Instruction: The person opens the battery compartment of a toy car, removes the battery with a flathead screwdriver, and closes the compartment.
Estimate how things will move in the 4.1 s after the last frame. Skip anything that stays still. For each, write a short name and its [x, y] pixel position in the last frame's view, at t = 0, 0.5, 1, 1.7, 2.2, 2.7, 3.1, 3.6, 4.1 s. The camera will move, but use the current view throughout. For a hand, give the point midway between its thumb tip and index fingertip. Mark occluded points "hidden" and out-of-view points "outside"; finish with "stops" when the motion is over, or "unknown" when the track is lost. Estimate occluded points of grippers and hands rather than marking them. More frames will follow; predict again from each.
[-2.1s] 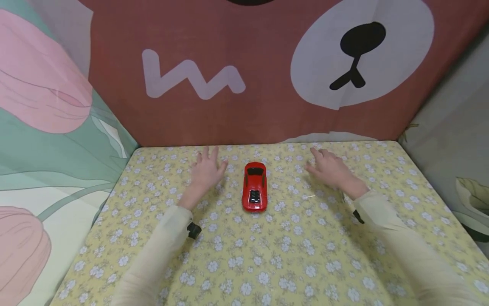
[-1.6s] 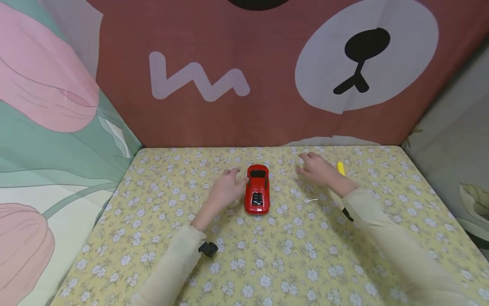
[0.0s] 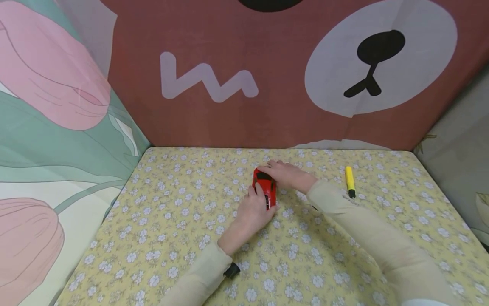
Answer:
left hand: [269, 195] [269, 196] [268, 196] [269, 195] [267, 193] [267, 192] [263, 189] [260, 184] [262, 182]
right hand: [267, 177] [264, 179] [264, 178] [268, 178] [271, 178] [275, 178] [281, 180] [286, 181] [289, 189]

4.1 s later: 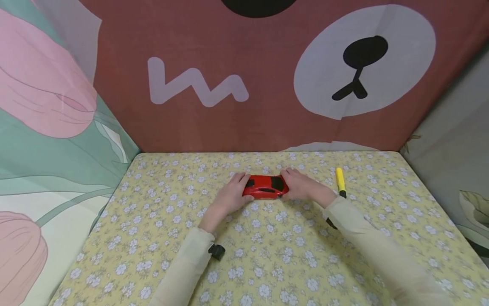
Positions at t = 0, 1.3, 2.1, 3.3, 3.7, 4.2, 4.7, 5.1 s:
red toy car: [264, 187] [266, 187] [267, 182] [265, 185] [267, 184] [267, 182] [268, 176] [268, 176]
black battery cover: hidden hidden [270, 195] [269, 197] [255, 209] stops
left hand: [255, 186] [256, 187] [255, 178] [255, 180] [250, 173] [250, 180] [252, 175] [249, 168]
right hand: [282, 191] [280, 189] [281, 180] [279, 185] [280, 178] [281, 174] [286, 168] [287, 167]

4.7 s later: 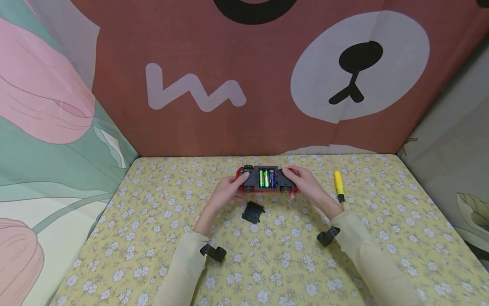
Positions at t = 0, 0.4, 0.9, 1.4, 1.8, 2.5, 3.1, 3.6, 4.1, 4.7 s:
left hand: [250, 179] [247, 172] [252, 170] [252, 171] [249, 170] [248, 170] [248, 171] [245, 170] stops
right hand: [284, 171] [285, 170] [284, 171] [283, 168] [283, 168] [294, 163] [327, 162] [346, 177] [343, 186] [346, 181]

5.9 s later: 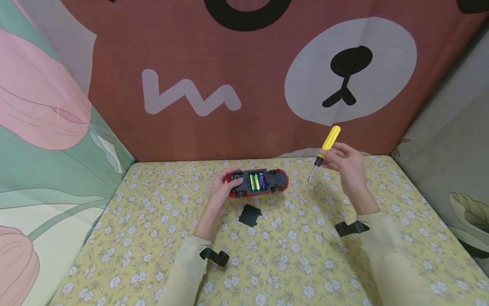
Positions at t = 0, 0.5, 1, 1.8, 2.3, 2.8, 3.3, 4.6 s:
red toy car: [258, 183] [258, 183] [260, 183] [261, 184] [262, 185] [264, 186] [264, 187] [266, 191]
yellow-handled screwdriver: [325, 150] [317, 144] [306, 144] [286, 153] [281, 155] stops
left hand: [242, 173] [243, 174] [245, 174] [247, 174] [248, 174] [250, 175] [251, 176] [254, 181]
right hand: [326, 147] [319, 144] [307, 145] [287, 151] [281, 153] [276, 153] stops

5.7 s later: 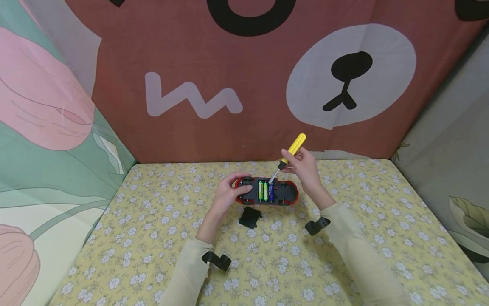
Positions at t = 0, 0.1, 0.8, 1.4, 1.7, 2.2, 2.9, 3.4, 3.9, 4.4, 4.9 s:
red toy car: [266, 191] [265, 191] [264, 189] [264, 188] [264, 188] [263, 187] [261, 185] stops
yellow-handled screwdriver: [290, 155] [290, 155] [289, 158] [286, 161] [284, 162] [282, 165] [281, 165] [277, 181] [273, 197] [272, 205] [273, 214]
left hand: [253, 180] [252, 180] [250, 179] [251, 178] [251, 177] [250, 177] [248, 176] [247, 177] [245, 176] stops
right hand: [286, 152] [287, 152] [286, 155] [283, 159] [280, 161] [278, 163] [275, 168] [271, 185] [269, 200] [268, 206] [263, 210]

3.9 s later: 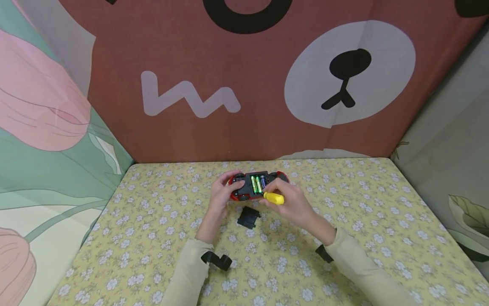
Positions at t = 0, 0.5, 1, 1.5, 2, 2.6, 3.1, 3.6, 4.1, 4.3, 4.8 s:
red toy car: [258, 184] [258, 184] [257, 183] [260, 184] [265, 189] [266, 190] stops
yellow-handled screwdriver: [271, 197] [270, 205] [271, 214] [286, 186] [290, 179] [294, 167] [294, 164] [292, 164] [293, 163] stops
right hand: [267, 200] [266, 206] [261, 210] [276, 188] [281, 180] [286, 166] [286, 163] stops

